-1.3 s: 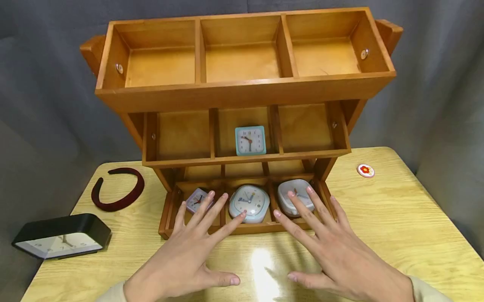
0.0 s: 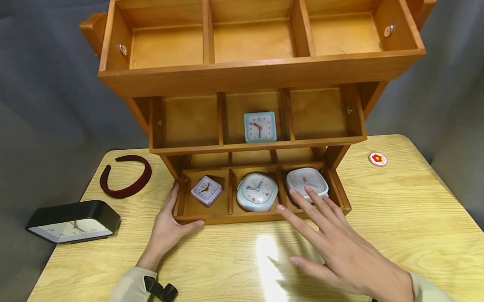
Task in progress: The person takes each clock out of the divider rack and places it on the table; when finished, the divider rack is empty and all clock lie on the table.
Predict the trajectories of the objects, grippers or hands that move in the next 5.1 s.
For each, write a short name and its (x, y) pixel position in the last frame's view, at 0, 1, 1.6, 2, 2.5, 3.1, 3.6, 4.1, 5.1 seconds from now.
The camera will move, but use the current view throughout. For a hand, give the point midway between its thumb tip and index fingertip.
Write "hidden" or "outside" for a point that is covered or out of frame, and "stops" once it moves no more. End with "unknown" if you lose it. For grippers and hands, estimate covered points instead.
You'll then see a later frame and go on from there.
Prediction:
right hand: (283, 228) (206, 189) (196, 187) (194, 188) (199, 195) (200, 197) (200, 196) (201, 197) (203, 186)

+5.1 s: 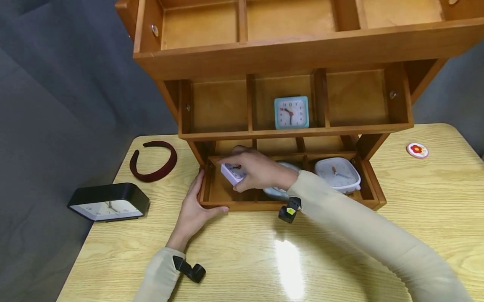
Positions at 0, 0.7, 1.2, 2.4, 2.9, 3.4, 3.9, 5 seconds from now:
small purple square clock: (234, 174) (250, 180) (267, 180) (338, 194) (391, 216) (420, 242) (418, 248) (439, 257)
right hand: (228, 174) (243, 181) (257, 181) (315, 191) (352, 209) (373, 227) (368, 234) (377, 225)

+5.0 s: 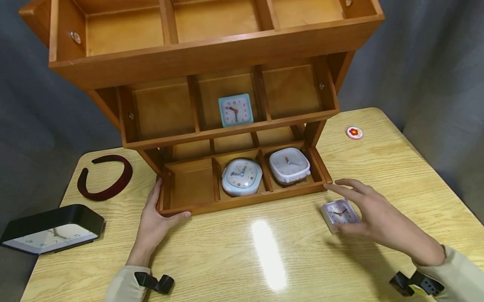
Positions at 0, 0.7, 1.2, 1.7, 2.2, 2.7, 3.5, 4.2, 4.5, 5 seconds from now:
right hand: (324, 203) (293, 189) (265, 179) (249, 175) (240, 175) (236, 174) (232, 176) (229, 179) stops

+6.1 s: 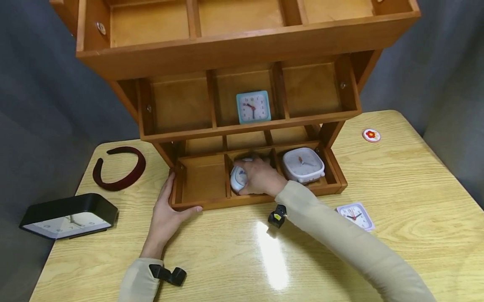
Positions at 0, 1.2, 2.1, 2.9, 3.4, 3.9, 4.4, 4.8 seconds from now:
light blue rounded clock: (248, 176) (247, 174) (254, 177) (275, 198) (288, 220) (291, 232) (290, 235) (288, 234)
right hand: (237, 176) (236, 174) (242, 177) (262, 199) (276, 223) (278, 235) (275, 240) (275, 240)

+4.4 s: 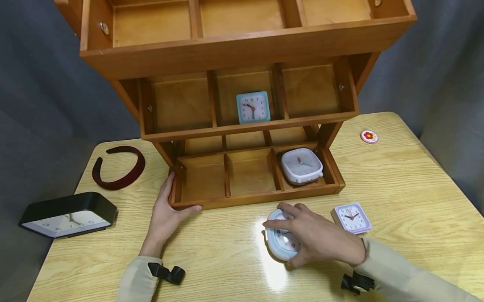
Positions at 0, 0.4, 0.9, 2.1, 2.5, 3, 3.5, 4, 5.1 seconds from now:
right hand: (274, 239) (273, 239) (274, 238) (317, 189) (327, 181) (314, 164) (302, 159) (296, 161) (284, 168)

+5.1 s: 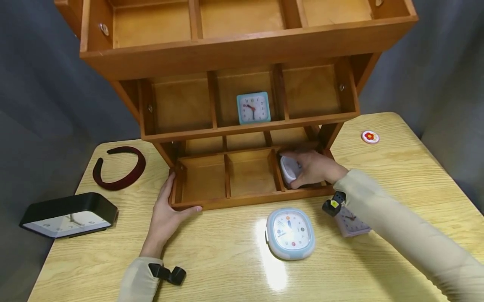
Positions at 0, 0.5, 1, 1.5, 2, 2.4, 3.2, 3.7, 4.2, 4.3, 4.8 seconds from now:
white rounded square clock: (296, 169) (296, 169) (299, 161) (295, 166) (275, 189) (256, 203) (228, 229) (223, 233) stops
right hand: (285, 168) (286, 168) (290, 162) (287, 167) (265, 189) (246, 203) (220, 230) (214, 237) (214, 235) stops

